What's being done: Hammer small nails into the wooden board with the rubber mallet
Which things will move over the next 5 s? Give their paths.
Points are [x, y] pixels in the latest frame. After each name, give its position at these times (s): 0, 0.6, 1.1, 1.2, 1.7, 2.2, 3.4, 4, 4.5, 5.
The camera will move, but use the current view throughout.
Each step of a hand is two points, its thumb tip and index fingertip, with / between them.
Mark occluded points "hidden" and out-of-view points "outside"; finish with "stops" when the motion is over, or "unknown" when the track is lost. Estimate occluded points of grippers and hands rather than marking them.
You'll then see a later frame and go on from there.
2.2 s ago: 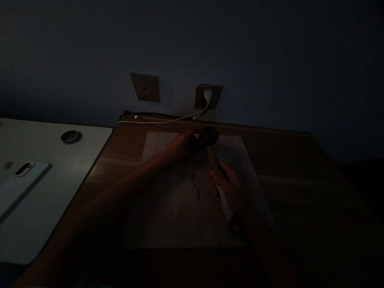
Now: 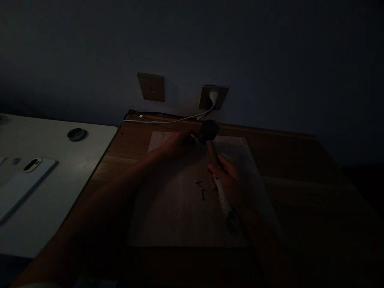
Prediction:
rubber mallet with pale handle: [217, 172] [213, 173] [215, 173] [219, 172] [220, 172] [220, 173] [214, 174] [206, 172] stops
small metal nail: [202, 189] [202, 189] [202, 189] [201, 183] [194, 160] [188, 140] [186, 142] [187, 139] [187, 141] [187, 143]
left hand: [193, 146]/[197, 139] [191, 146]/[198, 134] [191, 147]/[193, 140] [196, 159]/[194, 156] [193, 181]/[196, 185] [180, 143]/[184, 146] [185, 146]/[188, 145] [185, 146]/[190, 134] stops
right hand: [206, 162]/[208, 168] [203, 167]/[203, 170] [205, 166]/[208, 171] [209, 164]/[211, 169] [212, 165]/[208, 160] [211, 164]/[209, 163] [206, 163]/[205, 165] [196, 163]/[198, 170] [193, 165]/[196, 171] [193, 166]/[196, 171]

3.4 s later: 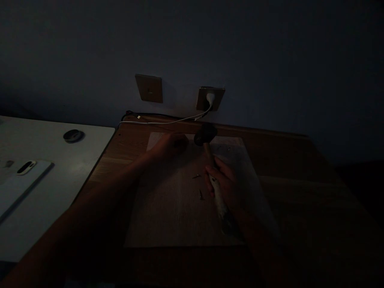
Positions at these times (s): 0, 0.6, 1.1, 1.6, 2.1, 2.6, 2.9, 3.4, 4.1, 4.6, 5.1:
rubber mallet with pale handle: [213, 174] [205, 172] [202, 173] [202, 173] [218, 169] [216, 170] [217, 170] [208, 173] [193, 172] [197, 172] [221, 163]
small metal nail: [197, 176] [197, 176] [197, 176] [197, 176] [189, 157] [182, 141] [179, 141] [177, 143] [177, 140] [178, 141] [178, 145]
left hand: [184, 147]/[187, 146] [184, 147]/[189, 135] [185, 146]/[189, 133] [185, 146]/[189, 134] [201, 177]/[205, 174] [178, 145]/[183, 144] [176, 145]/[179, 144] [177, 146]/[178, 144] [179, 147]/[182, 132] [178, 147]/[182, 133] [201, 190]/[212, 188]
right hand: [205, 164]/[204, 165] [195, 164]/[197, 170] [192, 166]/[195, 172] [192, 167]/[195, 172] [211, 159]/[209, 155] [210, 160]/[209, 153] [210, 161]/[208, 155] [200, 164]/[199, 169] [184, 166]/[187, 167] [189, 164]/[189, 164] [216, 156]/[213, 144]

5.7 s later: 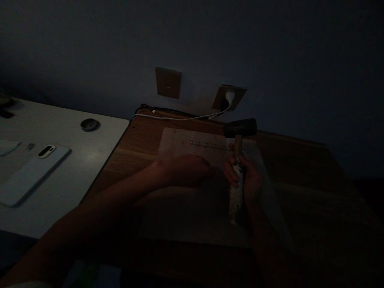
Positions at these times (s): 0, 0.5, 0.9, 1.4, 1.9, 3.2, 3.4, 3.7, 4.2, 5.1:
rubber mallet with pale handle: [238, 166] [233, 168] [213, 170] [200, 171] [230, 202] [232, 188] stops
square wooden board: [211, 184] [211, 184] [211, 184] [211, 184] [211, 184] [291, 194] [320, 193] [323, 196] [269, 184] [223, 185]
small metal nail: [213, 173] [185, 140] [185, 140] [183, 138] hidden [294, 152] stops
left hand: [200, 177]/[201, 181] [181, 144]/[184, 143] [182, 143]/[185, 140] [181, 143]/[185, 133] [182, 143]/[186, 136] [234, 203]/[244, 183] [260, 211]/[273, 199] [262, 216]/[269, 211] [220, 207]/[229, 197] [207, 158]/[211, 147]
right hand: [238, 157]/[231, 144] [231, 157]/[224, 147] [205, 162]/[204, 165] [190, 162]/[192, 168] [232, 178]/[225, 176] unknown

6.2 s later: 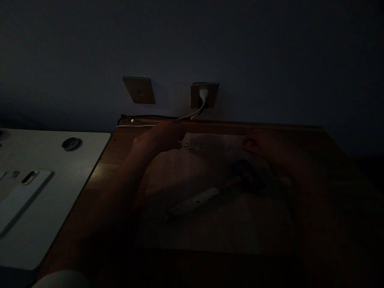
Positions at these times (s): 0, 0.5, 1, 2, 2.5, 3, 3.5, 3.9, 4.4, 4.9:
left hand: [176, 144]/[180, 141] [174, 145]/[177, 143] [176, 143]/[177, 142] [183, 142]/[188, 147] [186, 141]/[187, 145] [183, 142]/[188, 146] [188, 140]/[190, 143] [198, 147]/[202, 151] [197, 154]/[201, 157] [199, 153]/[204, 156]
right hand: [244, 145]/[241, 148] [240, 146]/[242, 150] [237, 142]/[235, 144] [231, 145]/[230, 149] [227, 143]/[223, 145] [225, 145]/[218, 148] [227, 146]/[217, 148] [221, 149]/[212, 150] [215, 160]/[208, 161] [213, 159]/[205, 159]

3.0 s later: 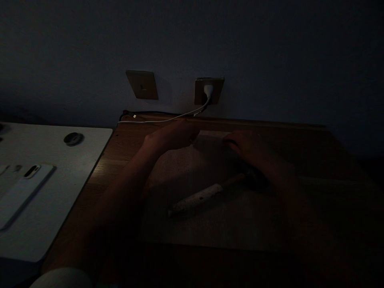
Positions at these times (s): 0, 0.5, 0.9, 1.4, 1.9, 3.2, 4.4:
left hand: [186, 138]/[191, 143] [191, 136]/[193, 140] [202, 144]/[205, 147] [200, 151]/[204, 154] [202, 150]/[207, 153] [205, 153]/[211, 158] [194, 139]/[202, 143]
right hand: [228, 143]/[221, 145] [230, 144]/[220, 146] [224, 146]/[215, 147] [218, 157]/[211, 158] [216, 156]/[208, 156] [220, 156]/[213, 157] [220, 147]/[213, 149]

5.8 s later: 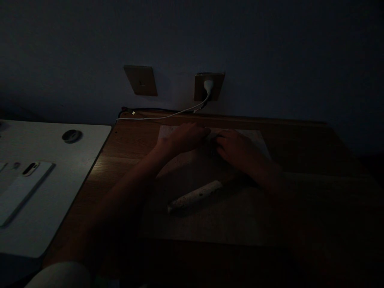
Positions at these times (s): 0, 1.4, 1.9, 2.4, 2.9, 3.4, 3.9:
square wooden board: [212, 181] [212, 181] [212, 181] [212, 181] [212, 181] [198, 188] [136, 186]
left hand: [201, 137]/[202, 138] [202, 143]/[204, 147] [206, 148]/[205, 152] [203, 141]/[204, 140] [144, 181]/[149, 176] [131, 196]/[135, 182] [60, 179]/[67, 179]
right hand: [217, 144]/[214, 147] [215, 152]/[206, 154] [221, 142]/[211, 141] [225, 142]/[216, 138] [286, 172]/[279, 156] [265, 193]/[266, 180] [187, 197]/[194, 181]

